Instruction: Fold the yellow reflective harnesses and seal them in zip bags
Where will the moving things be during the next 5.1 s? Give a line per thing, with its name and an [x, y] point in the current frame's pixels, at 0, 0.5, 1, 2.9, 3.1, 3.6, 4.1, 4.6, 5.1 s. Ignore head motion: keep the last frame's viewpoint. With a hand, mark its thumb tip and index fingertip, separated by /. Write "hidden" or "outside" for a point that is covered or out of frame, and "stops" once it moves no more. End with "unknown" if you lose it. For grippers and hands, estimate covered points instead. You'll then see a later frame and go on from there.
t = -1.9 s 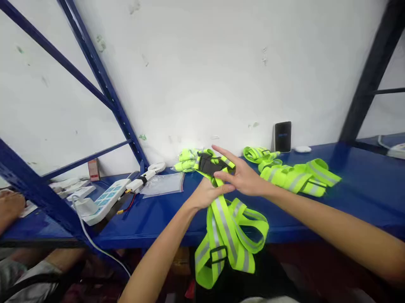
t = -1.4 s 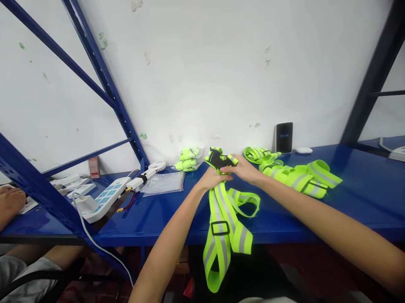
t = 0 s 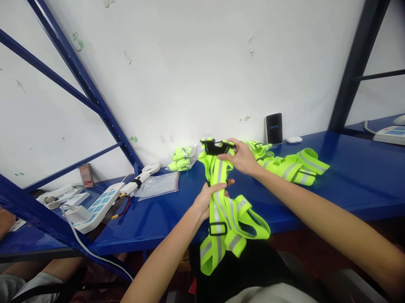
yellow reflective harness: [223, 202] [224, 207] [212, 190] [219, 204] [216, 190] [222, 191] [215, 197] [219, 184] [223, 189]
left hand: [228, 187]/[226, 181] [237, 222]/[228, 212] [191, 209]/[201, 206] unknown
right hand: [219, 154]/[221, 145] [227, 147]/[225, 135] [228, 173]/[215, 173] [240, 211]/[239, 200] [232, 191]/[227, 179] [225, 171]/[224, 163] [229, 183]/[227, 188] [231, 195]/[226, 195] [234, 194]/[233, 194]

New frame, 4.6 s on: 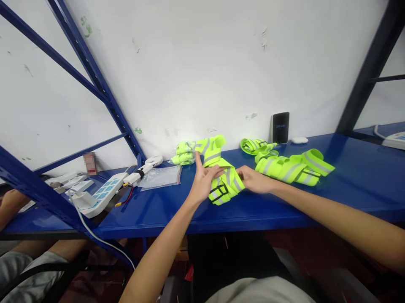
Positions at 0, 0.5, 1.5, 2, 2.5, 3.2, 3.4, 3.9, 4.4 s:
yellow reflective harness: [221, 178] [225, 184] [223, 161] [221, 157] [221, 160] [230, 175] [220, 168] [218, 172] [216, 177]
left hand: [218, 166]/[200, 153] [216, 166]/[212, 159] [227, 168]/[227, 165] [223, 170]/[225, 172] [224, 175]/[222, 174] [228, 187]/[233, 181] [224, 177]/[219, 169] [218, 166]/[209, 166] [211, 164]/[211, 175]
right hand: [233, 190]/[228, 190] [235, 189]/[234, 189] [230, 160]/[228, 158] unknown

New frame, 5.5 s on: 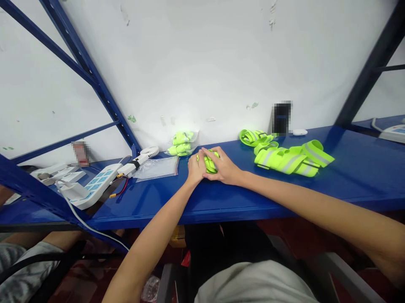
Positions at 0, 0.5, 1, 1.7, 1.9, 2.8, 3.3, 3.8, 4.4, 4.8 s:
yellow reflective harness: [209, 163] [207, 169] [206, 170] [216, 161] [216, 162] [208, 173] [213, 171] [210, 159] [215, 163] [215, 158]
left hand: [202, 150]/[207, 160] [209, 156]/[213, 153] [206, 160]/[210, 156] [219, 168]/[215, 149] [212, 159]/[214, 156] [204, 159]/[195, 167] [208, 158]/[201, 168] [204, 148]/[217, 157] [204, 147]/[208, 154] [203, 148]/[206, 153]
right hand: [204, 176]/[202, 149] [209, 175]/[199, 162] [211, 176]/[202, 168] [216, 162]/[218, 159] [214, 162]/[215, 157] [213, 175]/[207, 165] [218, 169]/[214, 166] [219, 151]/[218, 147] [221, 156]/[218, 153] [220, 155]/[218, 151]

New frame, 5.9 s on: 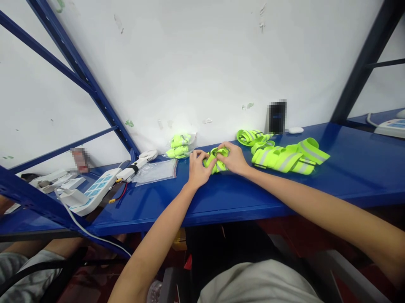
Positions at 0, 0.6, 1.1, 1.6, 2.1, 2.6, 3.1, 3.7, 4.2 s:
yellow reflective harness: [217, 161] [212, 168] [210, 171] [207, 167] [214, 152] [218, 150] [214, 162] [212, 159] [213, 158]
left hand: [216, 160]/[210, 160] [207, 154]/[210, 157] [196, 152]/[202, 149] [189, 152]/[195, 151] [210, 159]/[203, 152] [213, 163]/[210, 158] [214, 166]/[212, 156] [212, 167]/[210, 154] [203, 162]/[204, 154]
right hand: [220, 155]/[218, 152] [213, 165]/[203, 154] [212, 167]/[198, 161] [211, 177]/[200, 162] [215, 159]/[214, 146] [217, 154]/[218, 141] [214, 163]/[208, 150] [213, 158]/[208, 148] [211, 163]/[210, 154]

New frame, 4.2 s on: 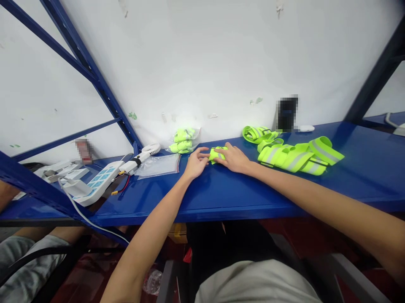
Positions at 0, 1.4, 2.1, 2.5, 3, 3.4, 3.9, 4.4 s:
yellow reflective harness: [217, 155] [222, 159] [228, 157] [230, 152] [225, 157] [222, 158] [224, 154] [220, 157]
clear zip bag: [159, 165] [194, 158] [197, 156] [200, 158] stops
left hand: [207, 159]/[208, 150] [207, 148]/[209, 154] [219, 163]/[220, 148] [221, 164]/[220, 148] [222, 165]/[220, 152] [217, 163]/[219, 154] [224, 165]/[221, 151] [222, 166]/[223, 149]
right hand: [215, 159]/[214, 150] [222, 155]/[220, 153] [225, 150]/[228, 156] [229, 144]/[231, 151] [224, 150]/[225, 157] [223, 171]/[220, 154] [225, 157]/[227, 153] [221, 161]/[219, 154]

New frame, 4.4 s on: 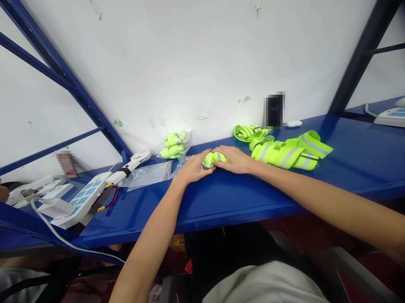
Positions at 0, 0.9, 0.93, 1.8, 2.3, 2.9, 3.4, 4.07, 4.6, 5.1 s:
yellow reflective harness: [213, 159] [214, 159] [214, 159] [213, 162] [210, 165] [211, 165] [210, 158] [207, 163] [204, 167] [204, 184]
clear zip bag: [190, 164] [191, 165] [191, 165] [192, 165] [190, 166] [191, 166] [197, 162] [196, 167] [204, 167] [204, 187]
left hand: [215, 168]/[215, 150] [217, 169]/[214, 152] [217, 169]/[214, 152] [218, 172]/[215, 153] [218, 175]/[214, 156] [218, 175]/[215, 155] [221, 169]/[217, 148] [213, 164]/[219, 151] [198, 144]/[200, 128] [208, 157]/[200, 168]
right hand: [215, 163]/[212, 156] [213, 162]/[212, 156] [212, 162]/[211, 156] [219, 171]/[212, 164] [218, 165]/[208, 161] [221, 172]/[208, 166] [219, 157]/[209, 153] [215, 161]/[212, 163] [212, 159]/[216, 166] [212, 157]/[215, 164]

